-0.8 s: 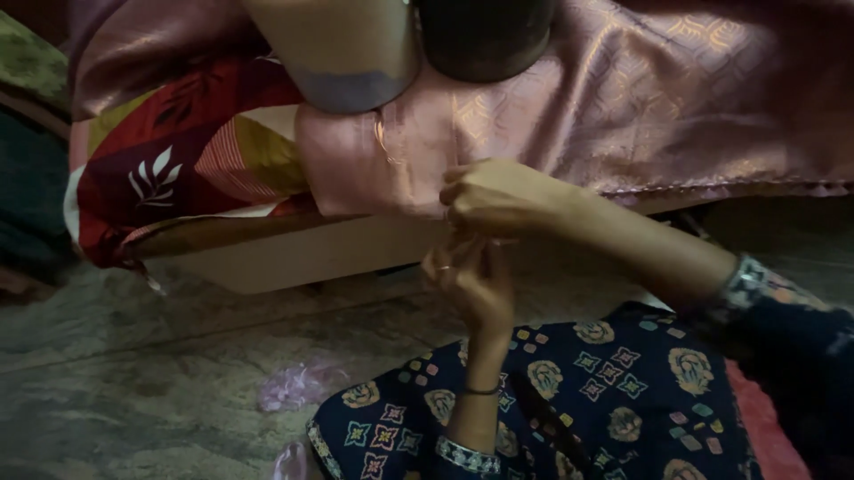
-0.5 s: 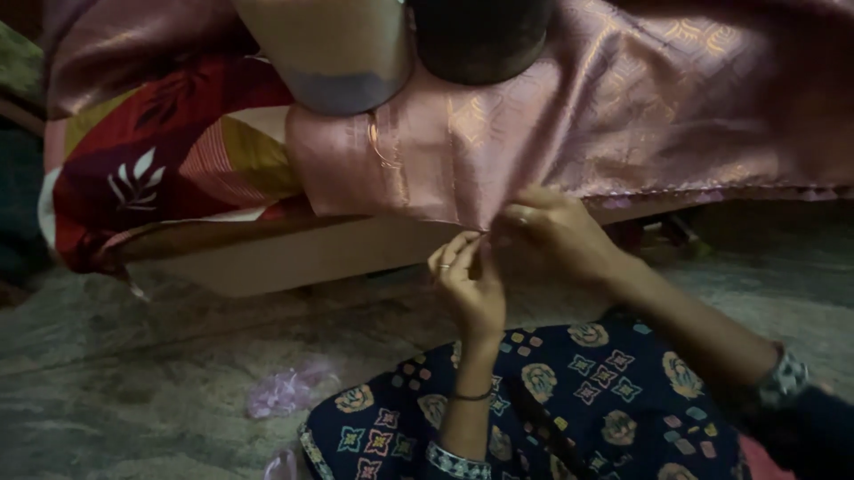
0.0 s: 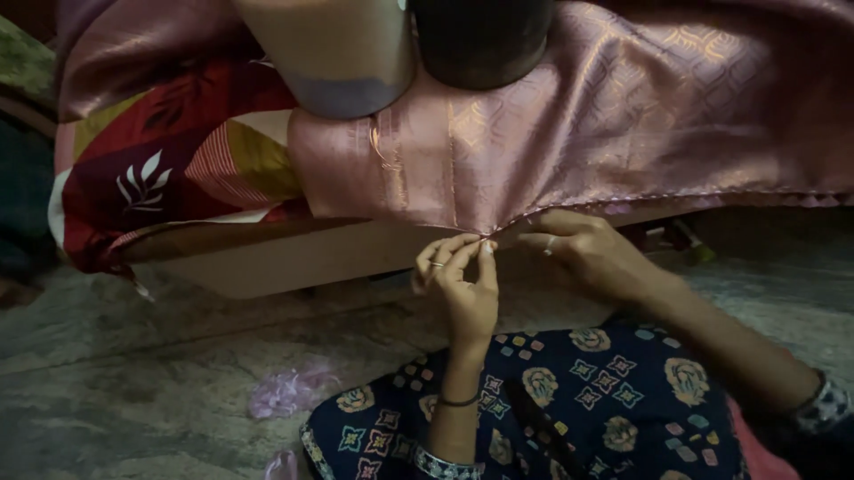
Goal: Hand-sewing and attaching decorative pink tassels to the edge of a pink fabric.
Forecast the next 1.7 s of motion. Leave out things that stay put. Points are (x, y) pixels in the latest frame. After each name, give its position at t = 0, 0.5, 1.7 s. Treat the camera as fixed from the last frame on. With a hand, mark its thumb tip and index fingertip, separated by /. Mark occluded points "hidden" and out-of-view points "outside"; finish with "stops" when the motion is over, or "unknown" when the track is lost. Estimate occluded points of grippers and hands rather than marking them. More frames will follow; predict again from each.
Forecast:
right hand: (540, 245)/(515, 236) (487, 248)/(477, 235) (505, 229)/(506, 223)

